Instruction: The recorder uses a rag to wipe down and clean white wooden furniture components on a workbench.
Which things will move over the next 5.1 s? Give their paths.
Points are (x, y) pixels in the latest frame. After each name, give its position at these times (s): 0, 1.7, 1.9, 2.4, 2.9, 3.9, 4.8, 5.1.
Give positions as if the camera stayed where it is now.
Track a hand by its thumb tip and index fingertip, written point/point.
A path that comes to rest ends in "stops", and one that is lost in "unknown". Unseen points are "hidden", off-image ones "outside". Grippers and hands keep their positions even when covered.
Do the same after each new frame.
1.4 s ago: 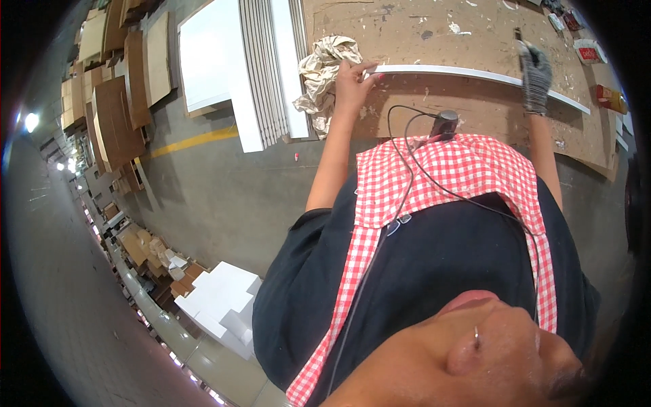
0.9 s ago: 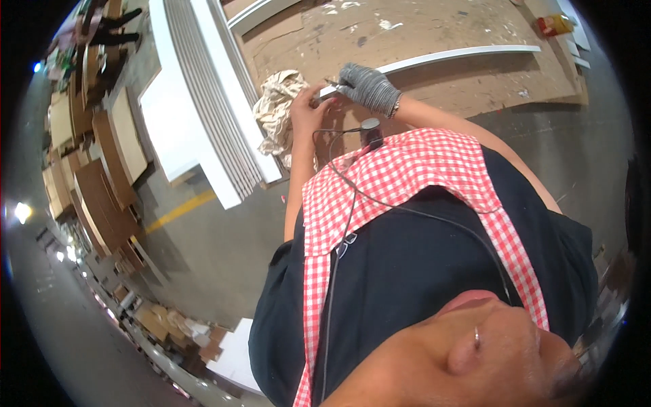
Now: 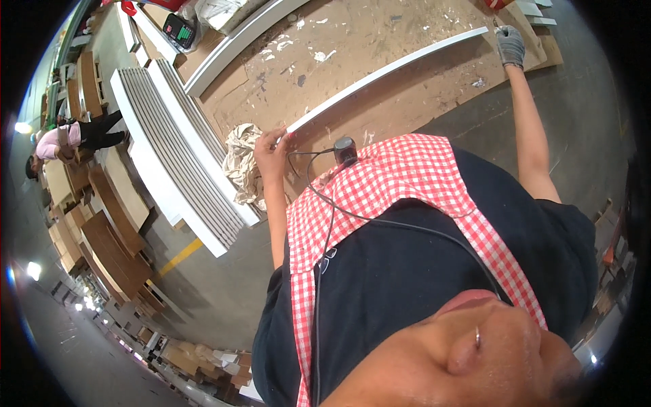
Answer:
long white wooden board: (381, 72) (320, 120) (324, 110) (305, 122) (312, 120) (280, 130) (194, 192) (167, 179)
small scraper knife: (497, 23) (337, 94) (332, 87) (346, 63) (358, 42) hidden hidden hidden
left hand: (290, 133)/(287, 127) (246, 163)/(246, 159) (235, 153)/(241, 152) (277, 168)/(260, 150) (282, 183)/(265, 164) (269, 210)/(268, 195) (209, 232)/(233, 217) (201, 221)/(215, 213)
right hand: (498, 33)/(501, 34) (347, 117)/(344, 95) (343, 107)/(337, 84) (311, 127)/(306, 108) (359, 70)/(356, 44) (355, 52)/(349, 50) (345, 86)/(348, 74) (350, 84)/(353, 72)

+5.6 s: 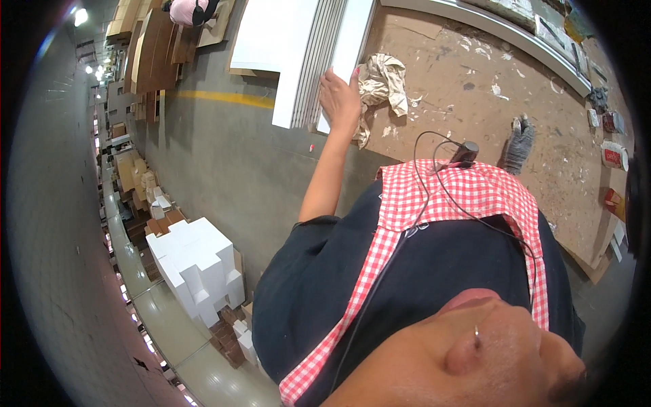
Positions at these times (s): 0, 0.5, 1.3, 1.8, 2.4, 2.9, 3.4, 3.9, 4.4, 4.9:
long white wooden board: (353, 28) (347, 42) (350, 62) (365, 69) (368, 72) (417, 40) stops
long white wooden board: hidden hidden hidden hidden hidden hidden hidden (490, 18) (490, 18) (516, 25)
crumpled cream rag: (382, 83) (382, 83) (381, 72) (394, 84) (441, 76) (478, 74) (449, 82) (556, 106) (533, 133) (525, 127)
left hand: (356, 76)/(330, 73) (353, 72)/(328, 65) (359, 86)/(347, 74) (361, 121)/(337, 111) (363, 127)/(339, 121) (351, 138)/(327, 140) (377, 109)/(373, 99) (360, 18)/(364, 7) (367, 14)/(371, 8) (421, 8)/outside
right hand: (518, 126)/(523, 120) (517, 130)/(523, 124) (373, 95)/(379, 62) (410, 78)/(406, 68) (464, 79)/(460, 61) (518, 87)/(522, 80) (481, 92)/(477, 83) (596, 123)/(596, 115) (559, 130)/(563, 122) (540, 147)/(548, 132)

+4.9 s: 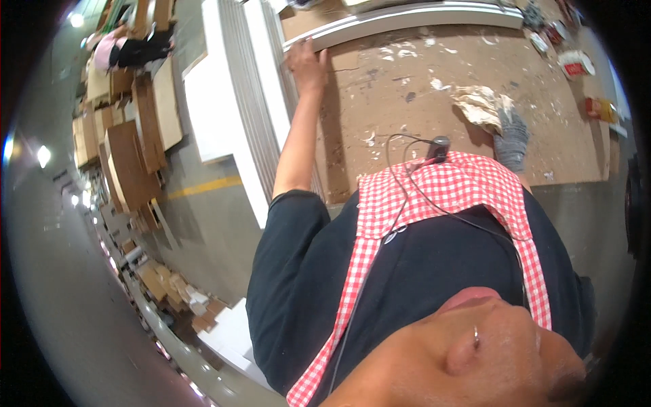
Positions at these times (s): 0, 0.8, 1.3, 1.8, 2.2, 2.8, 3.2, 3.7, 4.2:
long white wooden board: (417, 18) (484, 81) (512, 126) (495, 131) (469, 128) (481, 139) (485, 146) (492, 152) (484, 149)
crumpled cream rag: (482, 107) (560, 99) (515, 128) (582, 139) (553, 151) (386, 146) (393, 148) (389, 148) (379, 102)
left hand: (325, 52)/(310, 40) (393, 96)/(377, 92) (427, 141)/(420, 121) (420, 143)/(412, 122) (382, 150)/(369, 141) (383, 147)/(384, 136) (392, 144)/(390, 139) (393, 143)/(390, 137) (391, 148)/(383, 133)
right hand: (496, 129)/(500, 110) (528, 124)/(525, 107) (474, 131)/(480, 113) (581, 125)/(588, 128) (558, 132)/(563, 127) (403, 142)/(394, 125) (407, 131)/(399, 121) (401, 126)/(392, 118) (388, 96)/(380, 74)

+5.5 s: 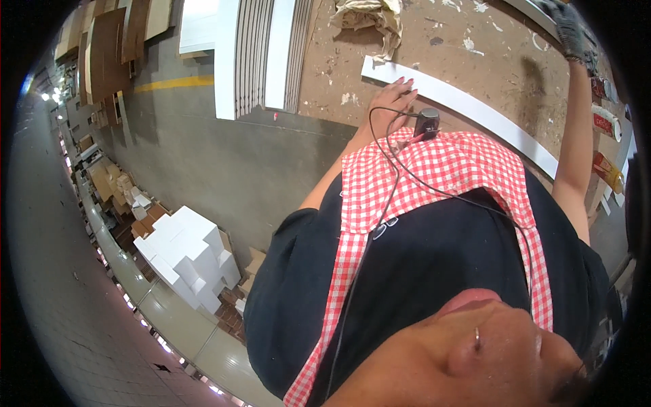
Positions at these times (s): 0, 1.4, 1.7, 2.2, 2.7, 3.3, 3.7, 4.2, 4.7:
long white wooden board: (473, 109) (489, 115) (487, 117) (492, 123) (490, 117) (485, 114) (478, 109) (483, 113) (487, 119)
small scraper knife: (540, 5) (399, 63) (400, 66) (399, 69) (400, 64) (401, 66) (389, 62) (398, 63) (404, 82)
left hand: (400, 108)/(406, 94) (404, 113)/(407, 94) (406, 118)/(410, 100) (408, 123)/(412, 107) (412, 119)/(418, 102) (413, 118)/(419, 101) (412, 117)/(420, 101) (416, 119)/(425, 103) (416, 121)/(423, 103)
right hand: outside (412, 68)/(401, 59) (412, 73)/(401, 63) (413, 76)/(401, 65) (414, 75)/(402, 64) (413, 79)/(399, 63) (409, 80)/(393, 61) (412, 73)/(400, 59) (408, 95)/(398, 78)

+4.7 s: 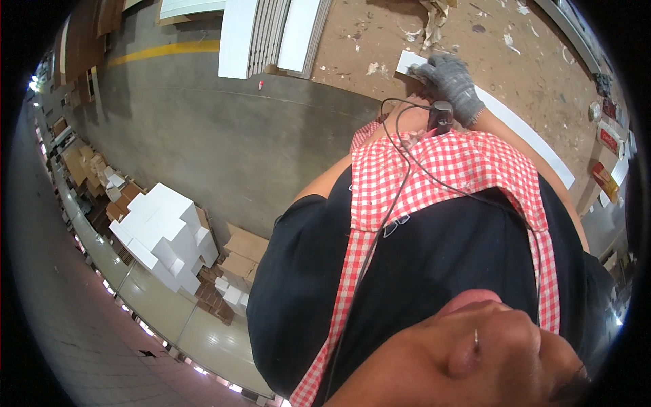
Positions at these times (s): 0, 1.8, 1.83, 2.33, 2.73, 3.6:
long white wooden board: (498, 110) (527, 77) (537, 85) (537, 84) (533, 82) (540, 83)
small scraper knife: (415, 69) (542, 65) (546, 75) (592, 108) (599, 106) (594, 98)
left hand: (426, 110)/(433, 91) (437, 86)/(425, 59) (444, 86)/(434, 59) (445, 81)/(447, 59) (439, 80)/(433, 58) (419, 68)/(401, 59)
right hand: (419, 83)/(408, 65) (531, 79)/(532, 73) (543, 86)/(544, 82) (586, 110)/(583, 111) (600, 109)/(599, 108) (594, 99)/(594, 101)

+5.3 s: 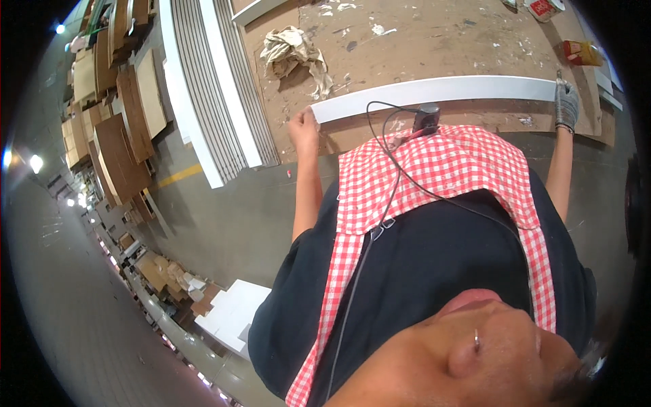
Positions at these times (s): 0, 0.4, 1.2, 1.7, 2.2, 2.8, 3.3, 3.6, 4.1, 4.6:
long white wooden board: (437, 89) (425, 64) (399, 78) (388, 83) (388, 83) (388, 83) (433, 73) (428, 67) (449, 82) (433, 91)
small scraper knife: (559, 77) (542, 54) (504, 53) (355, 88) (332, 87) (310, 114) (534, 69) (429, 62) (553, 80) (533, 74)
left hand: (310, 110)/(315, 113) (297, 111)/(296, 108) (307, 126)/(297, 112) (287, 133)/(284, 119) (274, 146)/(274, 137) (280, 126)/(280, 116) (339, 98)/(330, 79) (338, 105)/(325, 86) (346, 115)/(334, 93) (338, 126)/(327, 110)
right hand: (553, 72)/(555, 82) (545, 54)/(541, 64) (504, 55)/(508, 52) (361, 94)/(360, 86) (337, 94)/(337, 90) (317, 120)/(318, 114) (535, 73)/(534, 71) (437, 65)/(435, 61) (549, 78)/(550, 77) (532, 75)/(532, 76)

